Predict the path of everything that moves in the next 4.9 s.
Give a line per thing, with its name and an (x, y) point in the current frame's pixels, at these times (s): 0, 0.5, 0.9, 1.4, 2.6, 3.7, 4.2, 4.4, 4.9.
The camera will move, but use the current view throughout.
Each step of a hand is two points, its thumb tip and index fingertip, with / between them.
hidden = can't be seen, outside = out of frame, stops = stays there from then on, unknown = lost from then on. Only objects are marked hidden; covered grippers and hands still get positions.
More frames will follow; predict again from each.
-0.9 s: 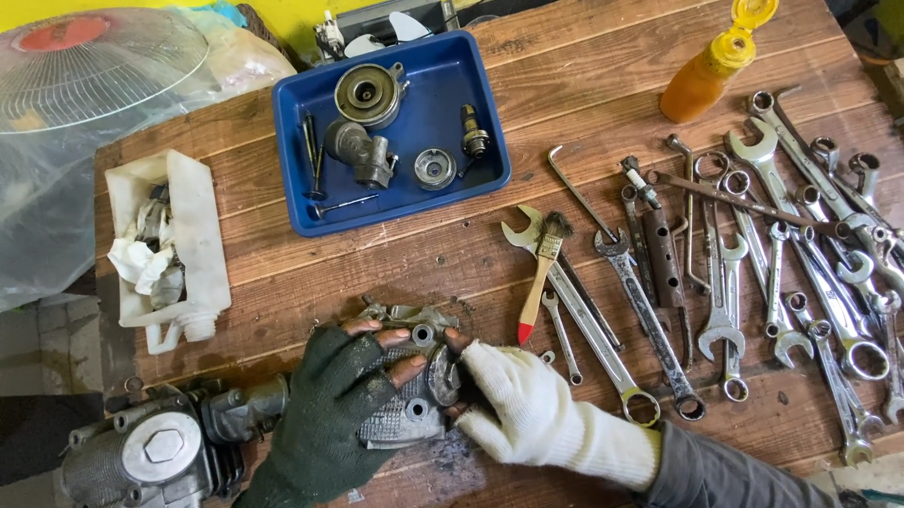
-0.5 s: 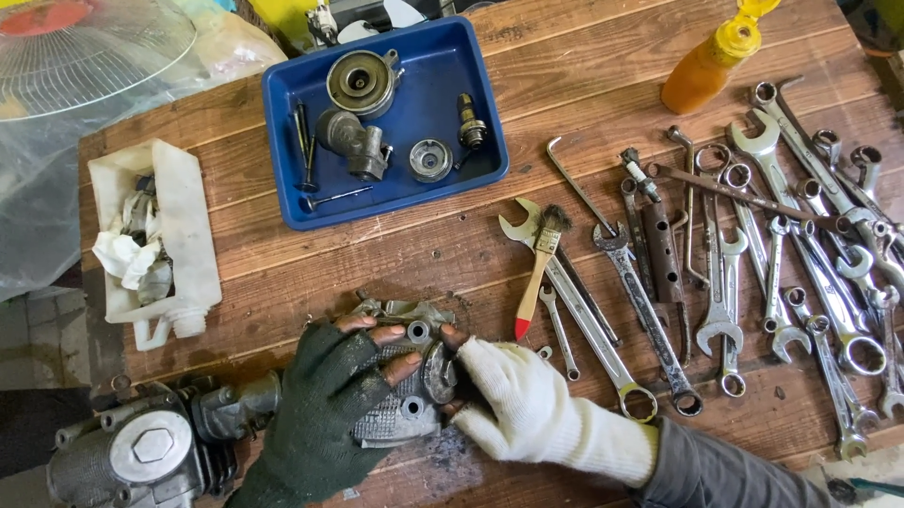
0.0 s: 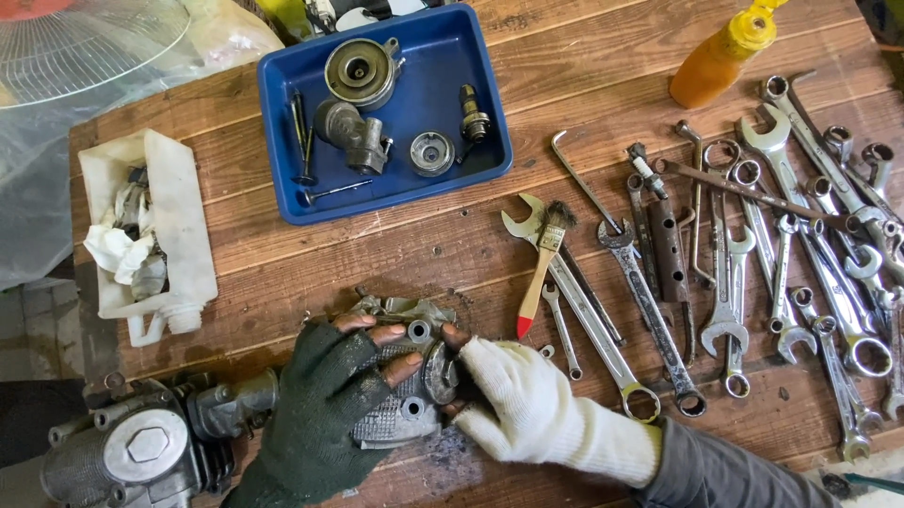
grey metal cylinder head with textured cover: (403, 381) (402, 383) (401, 382) (402, 382) (401, 382) (390, 378) (387, 382) (393, 376) (438, 319)
left hand: (411, 406)/(417, 353) (410, 405)/(415, 353) (409, 407)/(415, 355) (411, 408)/(414, 355) (416, 411)/(413, 350) (399, 435)/(310, 388) (400, 444)/(304, 374) (402, 435)/(309, 366) (429, 378)/(371, 279)
right hand: (453, 405)/(452, 331) (453, 406)/(452, 331) (452, 405)/(453, 332) (454, 406)/(453, 331) (453, 408)/(452, 330) (456, 415)/(453, 332) (442, 419)/(451, 340) (445, 407)/(458, 334) (470, 371)/(500, 309)

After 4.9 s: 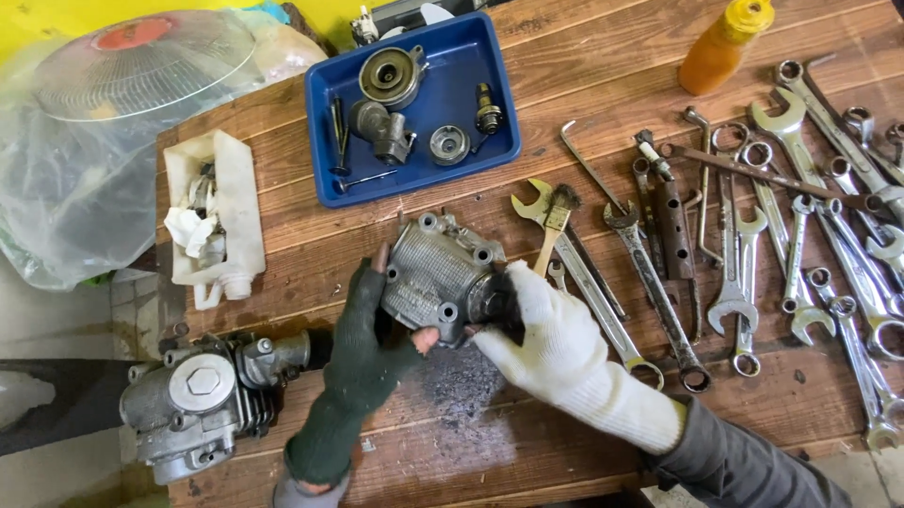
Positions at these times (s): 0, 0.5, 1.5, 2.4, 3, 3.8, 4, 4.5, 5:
grey metal cylinder head with textured cover: (442, 279) (460, 263) (472, 257) (466, 256) (466, 255) (462, 258) stops
wooden paintbrush with red tip: (549, 240) (549, 240) (549, 240) (549, 240) (549, 240) (598, 249) (687, 214) (696, 230) (696, 230)
left hand: (430, 326)/(384, 241) (433, 300)/(413, 206) (498, 333)/(489, 247) (496, 325)/(483, 250) (494, 322)/(482, 249) (489, 331)/(479, 251) (495, 328)/(479, 251) (491, 325)/(479, 251) (487, 327)/(478, 254)
right hand: (472, 330)/(499, 274) (484, 336)/(515, 276) (765, 302)/(775, 260) (729, 298)/(762, 262) (594, 312)/(595, 279) (588, 258)/(583, 237) (688, 247)/(684, 201) (586, 310)/(600, 263) (574, 325)/(591, 290)

